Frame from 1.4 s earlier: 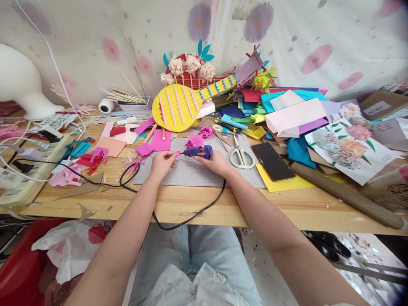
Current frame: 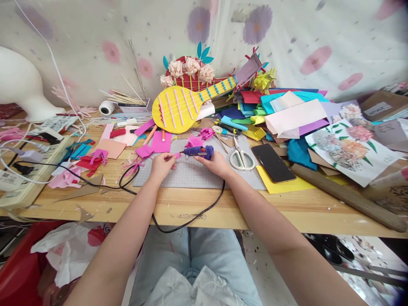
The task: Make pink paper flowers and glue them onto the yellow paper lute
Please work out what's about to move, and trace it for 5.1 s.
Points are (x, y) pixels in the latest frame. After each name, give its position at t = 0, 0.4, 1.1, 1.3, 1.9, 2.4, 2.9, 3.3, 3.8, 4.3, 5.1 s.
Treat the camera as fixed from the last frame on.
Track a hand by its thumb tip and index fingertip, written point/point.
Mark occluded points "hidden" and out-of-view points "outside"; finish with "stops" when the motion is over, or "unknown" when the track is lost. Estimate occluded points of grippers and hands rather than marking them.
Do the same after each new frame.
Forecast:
blue hot glue gun: (201, 151) (199, 153) (215, 139) (231, 134) (232, 135) (230, 135) (230, 136) (230, 135) (230, 135) (230, 135) (225, 137)
left hand: (177, 156)/(176, 158) (177, 156)/(176, 158) (178, 155)/(176, 156) (177, 148)/(175, 148) (190, 138)/(191, 138) (190, 138)/(192, 139) (190, 142)/(192, 144) (183, 147)/(194, 132) (185, 150)/(196, 134) (186, 150)/(198, 135) (165, 157)/(159, 158)
right hand: (194, 157)/(197, 159) (193, 159)/(195, 158) (209, 143)/(213, 151) (224, 133)/(225, 145) (225, 134)/(224, 144) (224, 134)/(224, 145) (224, 134)/(223, 144) (224, 134)/(223, 143) (224, 134)/(223, 144) (224, 134)/(224, 145) (218, 138)/(219, 149)

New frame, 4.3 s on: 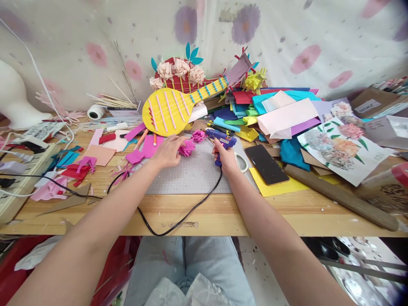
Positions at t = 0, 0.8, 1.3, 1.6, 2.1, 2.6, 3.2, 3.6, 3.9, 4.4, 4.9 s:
blue hot glue gun: (221, 139) (216, 141) (213, 142) (213, 143) (212, 143) (212, 143) (208, 145) (204, 147) (191, 157) stops
pink paper petal: hidden (156, 161) (156, 161) (154, 161) (154, 163) (154, 162) (141, 155) (162, 158) (164, 160) stops
left hand: (178, 155)/(189, 139) (157, 163)/(150, 163) (158, 164)/(153, 164) (157, 163)/(153, 164) (155, 161)/(152, 165) (153, 158)/(147, 168) (146, 148)/(145, 155) (163, 152)/(162, 156) (169, 160)/(163, 157) stops
right hand: (215, 138)/(216, 148) (209, 142)/(211, 153) (206, 144)/(209, 154) (206, 146)/(208, 155) (206, 146)/(208, 156) (205, 146)/(208, 155) (201, 148)/(203, 155) (196, 151)/(199, 155) (187, 163)/(191, 165) stops

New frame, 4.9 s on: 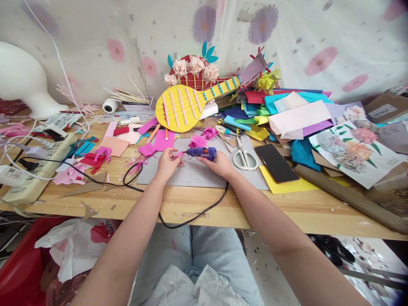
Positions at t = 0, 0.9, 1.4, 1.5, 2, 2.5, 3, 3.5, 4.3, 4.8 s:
blue hot glue gun: (202, 152) (203, 153) (205, 149) (210, 146) (204, 151) (200, 153) (205, 149) (237, 134) stops
left hand: (183, 156)/(177, 151) (184, 155)/(177, 150) (183, 154)/(176, 151) (183, 154)/(176, 152) (184, 154)/(177, 152) (183, 156)/(178, 151) (183, 155)/(177, 151) (182, 152)/(178, 152) (196, 139)/(197, 142) (194, 143)/(195, 144)
right hand: (198, 158)/(200, 158) (199, 158)/(201, 157) (201, 155)/(203, 156) (204, 151)/(207, 156) (199, 156)/(202, 158) (196, 159)/(199, 158) (200, 155)/(203, 157) (232, 131)/(228, 144) (228, 134)/(226, 144) (228, 134)/(226, 144)

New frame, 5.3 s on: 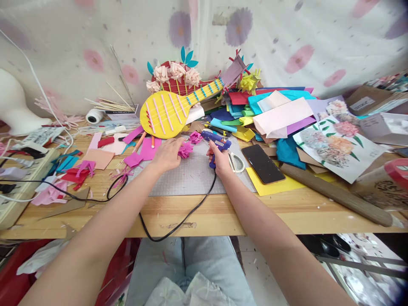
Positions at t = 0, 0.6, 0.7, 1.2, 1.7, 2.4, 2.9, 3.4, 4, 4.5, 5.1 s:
large pink paper flower: (185, 150) (185, 149) (185, 151) (185, 150) (179, 150) (185, 165) (177, 153) (175, 159) (177, 160) (178, 159) (180, 151)
left hand: (177, 155)/(185, 140) (177, 157)/(187, 142) (177, 158)/(188, 143) (177, 156)/(185, 144) (172, 148)/(168, 138) (186, 174)/(190, 156) (172, 151)/(167, 145) unknown

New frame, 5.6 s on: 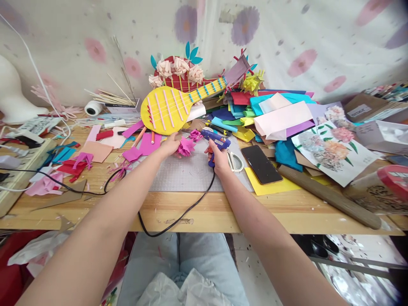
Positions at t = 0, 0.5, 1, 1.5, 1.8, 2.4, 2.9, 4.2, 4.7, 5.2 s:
blue hot glue gun: (216, 139) (215, 139) (213, 141) (212, 142) (212, 141) (212, 142) (208, 143) (190, 150) (186, 156) (185, 156)
large pink paper flower: (186, 147) (175, 149) stops
pink paper petal: hidden hidden hidden (146, 160) (143, 157) (143, 156) (154, 157) (159, 157) stops
left hand: (182, 142)/(180, 133) (156, 139)/(156, 134) (157, 167)/(152, 160) (152, 161)/(149, 161) (147, 154)/(146, 156) (148, 152)/(148, 152) (155, 155)/(153, 150) (165, 159)/(160, 153) (165, 159)/(160, 163) (166, 160)/(162, 164)
right hand: (210, 139)/(208, 149) (209, 140)/(208, 150) (207, 142)/(206, 150) (206, 143)/(206, 151) (205, 143)/(206, 151) (205, 143)/(206, 151) (201, 145)/(201, 153) (184, 155)/(186, 162) (181, 162)/(186, 167) (180, 162)/(185, 166)

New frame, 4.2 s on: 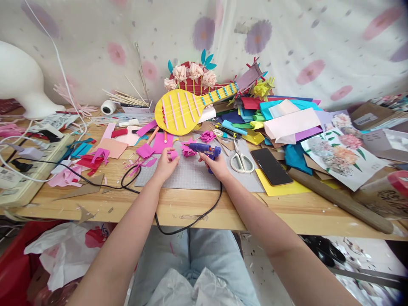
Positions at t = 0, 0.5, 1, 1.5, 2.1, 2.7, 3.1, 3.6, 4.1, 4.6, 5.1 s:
blue hot glue gun: (205, 149) (200, 155) (199, 155) (199, 154) (199, 155) (199, 155) (210, 147) (223, 141) stops
left hand: (179, 157)/(174, 151) (179, 157)/(174, 161) (180, 158)/(176, 162) (181, 159)/(177, 162) (181, 159)/(177, 162) (181, 159)/(177, 162) (181, 158)/(178, 161) (176, 155)/(177, 154) (174, 155)/(173, 153) stops
right hand: (200, 153)/(200, 161) (196, 160)/(199, 165) (195, 160)/(198, 164) (194, 159)/(196, 163) (195, 161)/(196, 161) (195, 160)/(197, 159) (204, 151)/(207, 158) (216, 142)/(217, 152) stops

